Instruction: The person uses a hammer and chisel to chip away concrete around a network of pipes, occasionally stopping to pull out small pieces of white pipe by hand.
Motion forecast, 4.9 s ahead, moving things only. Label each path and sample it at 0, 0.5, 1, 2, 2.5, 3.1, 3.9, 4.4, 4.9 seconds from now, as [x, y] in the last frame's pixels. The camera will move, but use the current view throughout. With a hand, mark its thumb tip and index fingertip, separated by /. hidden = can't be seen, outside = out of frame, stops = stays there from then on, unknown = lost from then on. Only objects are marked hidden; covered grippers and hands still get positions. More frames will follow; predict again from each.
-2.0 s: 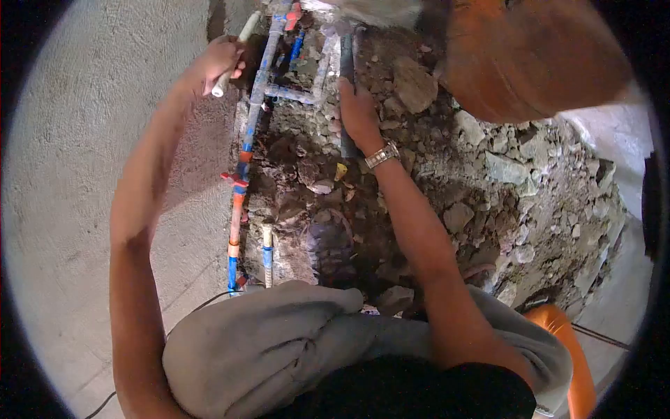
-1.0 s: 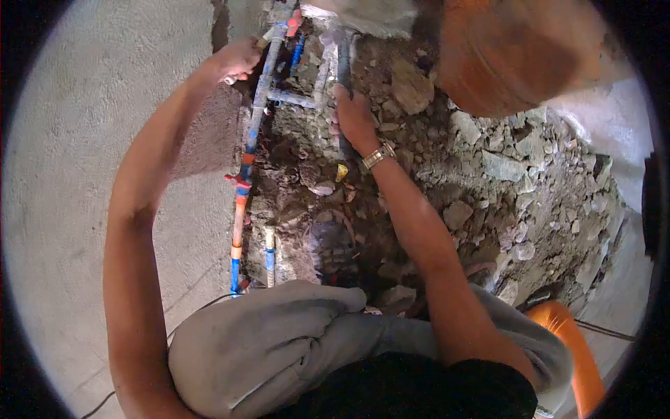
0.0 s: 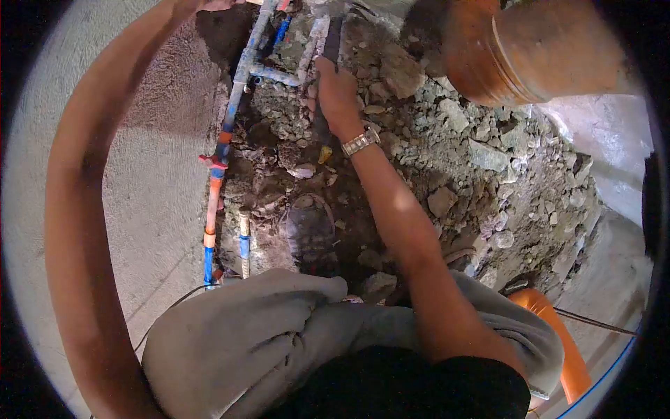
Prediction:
claw hammer: [331, 54] [329, 53] [334, 56] [218, 122] [218, 121] [212, 102] [349, 106] [342, 83] [336, 60]
short white pipe piece: [249, 2] outside outside [153, 86] [148, 84] [151, 79] outside hidden hidden
left hand: [226, 10]/outside [237, 4]/outside [221, 7]/outside [150, 127]/[140, 109] [149, 126]/[141, 108] [151, 120]/[141, 102] outside unknown
right hand: [318, 66]/[319, 80] [319, 57]/[318, 74] [322, 69]/[323, 89] [198, 149]/[204, 166] [196, 144]/[201, 163] [199, 123]/[208, 147] [332, 116]/[332, 133] unknown

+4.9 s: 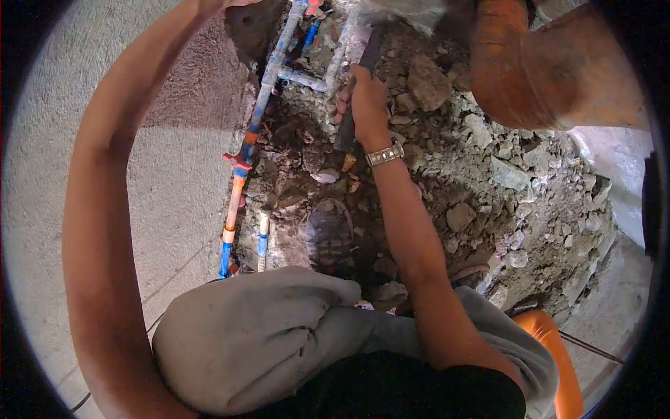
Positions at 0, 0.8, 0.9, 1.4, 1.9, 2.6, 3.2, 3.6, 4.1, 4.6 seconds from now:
claw hammer: [364, 69] [351, 59] [339, 58] [338, 53] [349, 55] [337, 55] [333, 56] [339, 51] [354, 53] [352, 48]
right hand: [353, 67]/[350, 85] [339, 56]/[338, 73] [330, 56]/[329, 72] [326, 55]/[327, 71] [338, 50]/[331, 68] [325, 56]/[328, 72] [326, 55]/[325, 74] [326, 53]/[327, 70] [335, 52]/[334, 67] [341, 50]/[340, 69]

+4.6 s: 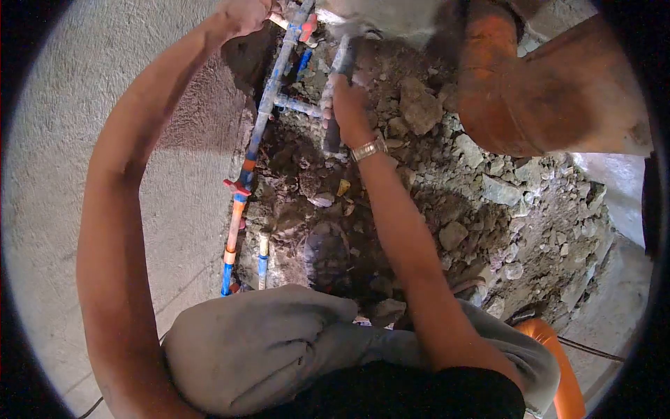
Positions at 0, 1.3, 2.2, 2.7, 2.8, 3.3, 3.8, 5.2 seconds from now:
claw hammer: [344, 75] [347, 67] [337, 70] [337, 76] [329, 74] [339, 70] [335, 68] [332, 75]
left hand: [261, 24]/[273, 17] [253, 31]/[252, 22] [263, 24]/[278, 3] [253, 25]/[262, 16] [251, 21]/[254, 15] [250, 28]/[253, 19] [245, 25]/[258, 10] [246, 32]/[252, 22]
right hand: [334, 77]/[333, 96] [334, 74]/[334, 88] [328, 74]/[324, 89] [324, 77]/[323, 94] [318, 78]/[317, 94] [328, 76]/[320, 92] [325, 72]/[321, 90] [318, 80]/[316, 97]

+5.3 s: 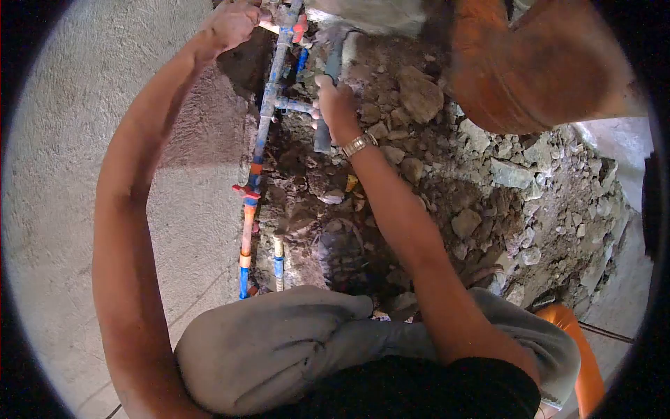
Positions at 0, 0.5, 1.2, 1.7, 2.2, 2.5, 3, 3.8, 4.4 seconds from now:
claw hammer: [331, 75] [334, 86] [348, 105] [338, 111] [338, 97] [335, 85] [331, 82] [325, 80] [325, 86]
left hand: [239, 38]/[243, 28] [240, 36]/[247, 25] [256, 21]/[258, 16] [264, 5]/outside [252, 7]/[259, 5] [250, 6]/[260, 4] [253, 3]/[258, 1] [253, 5]/[257, 6] [249, 5]/[249, 4]
right hand: [321, 80]/[320, 95] [319, 90]/[320, 105] [337, 104]/[337, 123] [324, 125]/[328, 141] [327, 98]/[324, 116] [322, 88]/[321, 104] [319, 88]/[318, 100] [317, 82]/[314, 99] [314, 94]/[312, 106]

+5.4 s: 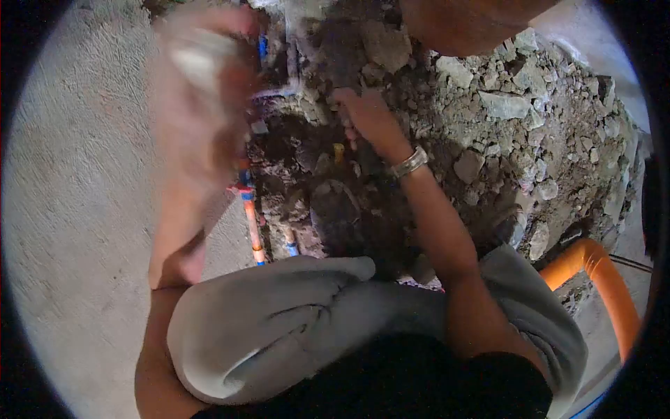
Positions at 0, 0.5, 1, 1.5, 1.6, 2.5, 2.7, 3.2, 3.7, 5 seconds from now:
claw hammer: [349, 89] [386, 107] [374, 101] [376, 96] [374, 93] [367, 137] [369, 135] [380, 135] [374, 141] [362, 136]
short white pipe piece: [204, 61] [348, 196] [342, 178] stops
chisel with beige and blue grip: [292, 248] [292, 248] [292, 248] [293, 200] [293, 188] [305, 41] [301, 36] [304, 45] stops
left hand: [218, 57]/[227, 36] [335, 188]/[342, 166] [296, 270]/[280, 257] [343, 291]/[339, 274] [319, 282]/[316, 267] [324, 53]/[344, 32] [317, 48]/[333, 25] [317, 57]/[337, 36] [314, 65]/[337, 45] [314, 64]/[333, 43]
right hand: [340, 108]/[346, 110] [372, 107]/[368, 108] [363, 107]/[374, 112] [368, 104]/[371, 109] [367, 108]/[372, 110] [333, 157]/[339, 171] [338, 145]/[344, 165] [346, 135]/[348, 145] [334, 149]/[335, 161] [335, 139]/[341, 153]

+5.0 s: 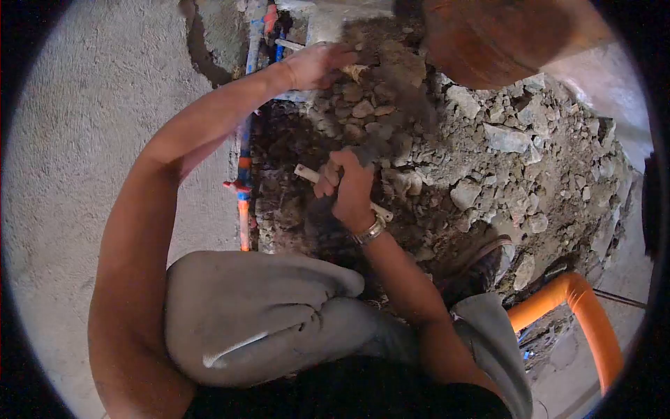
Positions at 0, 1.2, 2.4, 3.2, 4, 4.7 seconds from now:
claw hammer: [368, 152] [387, 157] [376, 152] [367, 144] [383, 151] [382, 148]

